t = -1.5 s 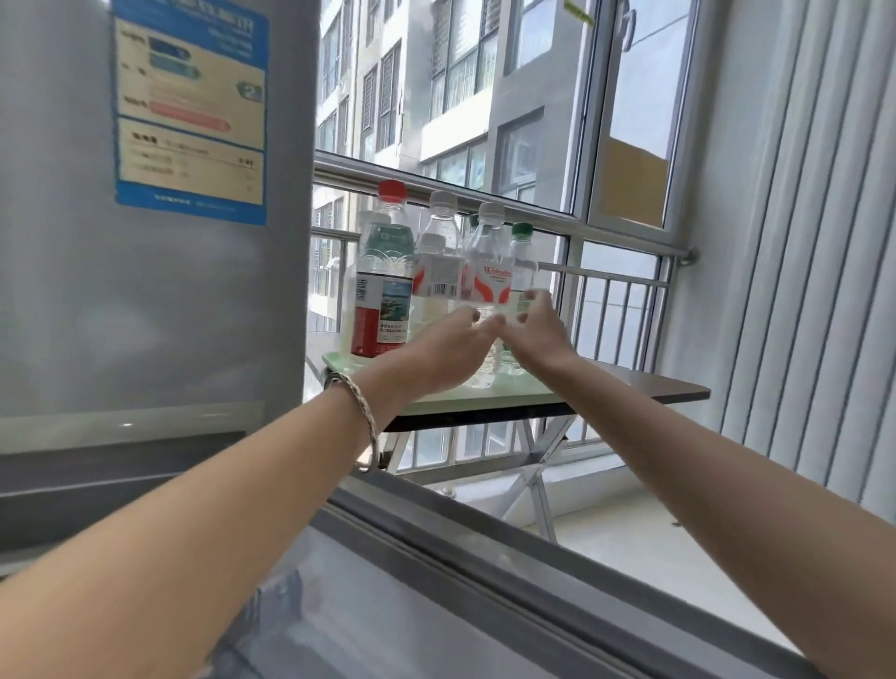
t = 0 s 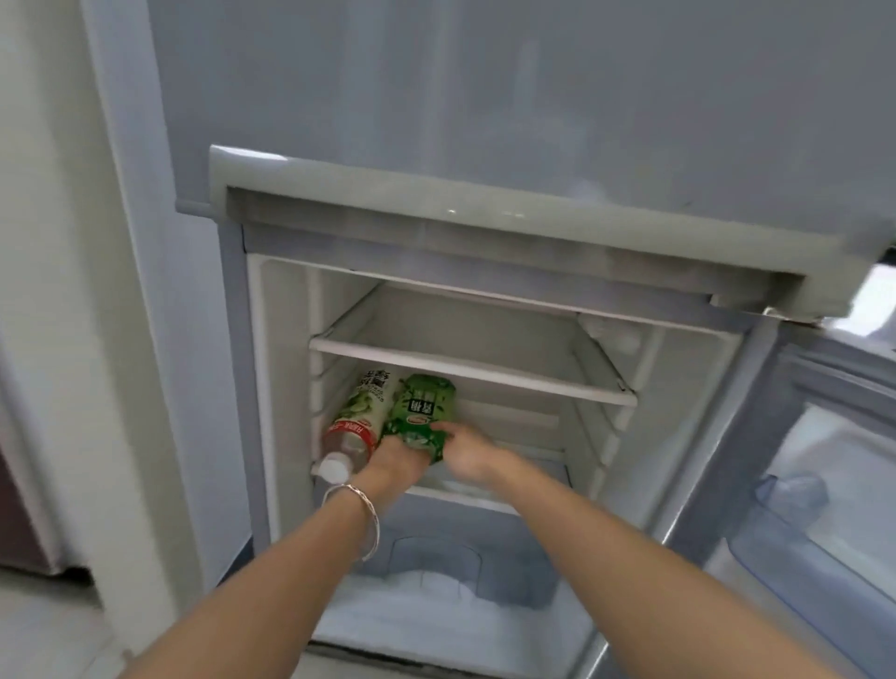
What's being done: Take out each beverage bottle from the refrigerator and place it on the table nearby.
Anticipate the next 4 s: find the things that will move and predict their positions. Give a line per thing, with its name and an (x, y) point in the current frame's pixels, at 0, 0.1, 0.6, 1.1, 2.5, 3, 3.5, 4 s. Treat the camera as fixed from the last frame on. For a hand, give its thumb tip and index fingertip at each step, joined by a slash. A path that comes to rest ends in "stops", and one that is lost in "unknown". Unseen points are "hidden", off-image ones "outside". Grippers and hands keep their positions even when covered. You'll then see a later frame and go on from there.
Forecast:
green plum tea bottle: (419, 414) (420, 415) (418, 429) (449, 526) outside outside outside outside
left hand: (430, 454)/(415, 449) (440, 458)/(423, 448) (418, 437)/(408, 448) (501, 340)/(446, 378) outside outside outside outside
right hand: (445, 447)/(429, 432) (448, 453)/(432, 433) (461, 520)/(475, 431) (413, 543)/(436, 436) outside outside outside outside

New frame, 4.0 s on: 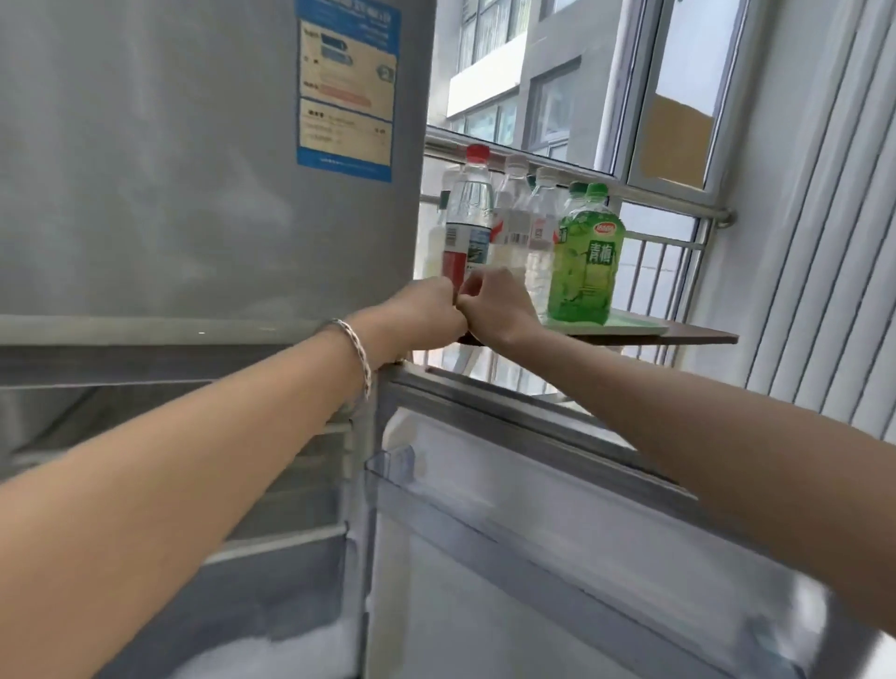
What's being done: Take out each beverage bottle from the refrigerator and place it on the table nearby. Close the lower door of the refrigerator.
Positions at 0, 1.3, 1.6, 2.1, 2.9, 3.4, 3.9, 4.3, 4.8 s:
white-label grape tea bottle: hidden (108, 517) (112, 522) (127, 555) (461, 188) (500, 223) stops
gray lower refrigerator door: (588, 546) (588, 546) (588, 546) (588, 546) (588, 546) (588, 546) (588, 546) (577, 545) (535, 634)
left hand: (463, 321)/(462, 324) (115, 553)/(88, 574) (121, 536)/(98, 566) (121, 447)/(77, 480) (446, 239)/(415, 182) (503, 297)/(473, 226) (484, 304)/(474, 274) (468, 381)/(496, 374) (450, 398)/(462, 393)
right hand: (458, 299)/(457, 302) (145, 578)/(150, 533) (163, 576)/(170, 525) (134, 607)/(156, 513) (453, 209)/(461, 192) (493, 240)/(519, 219) (510, 257)/(539, 248) (507, 394)/(489, 391) (464, 408)/(464, 425)

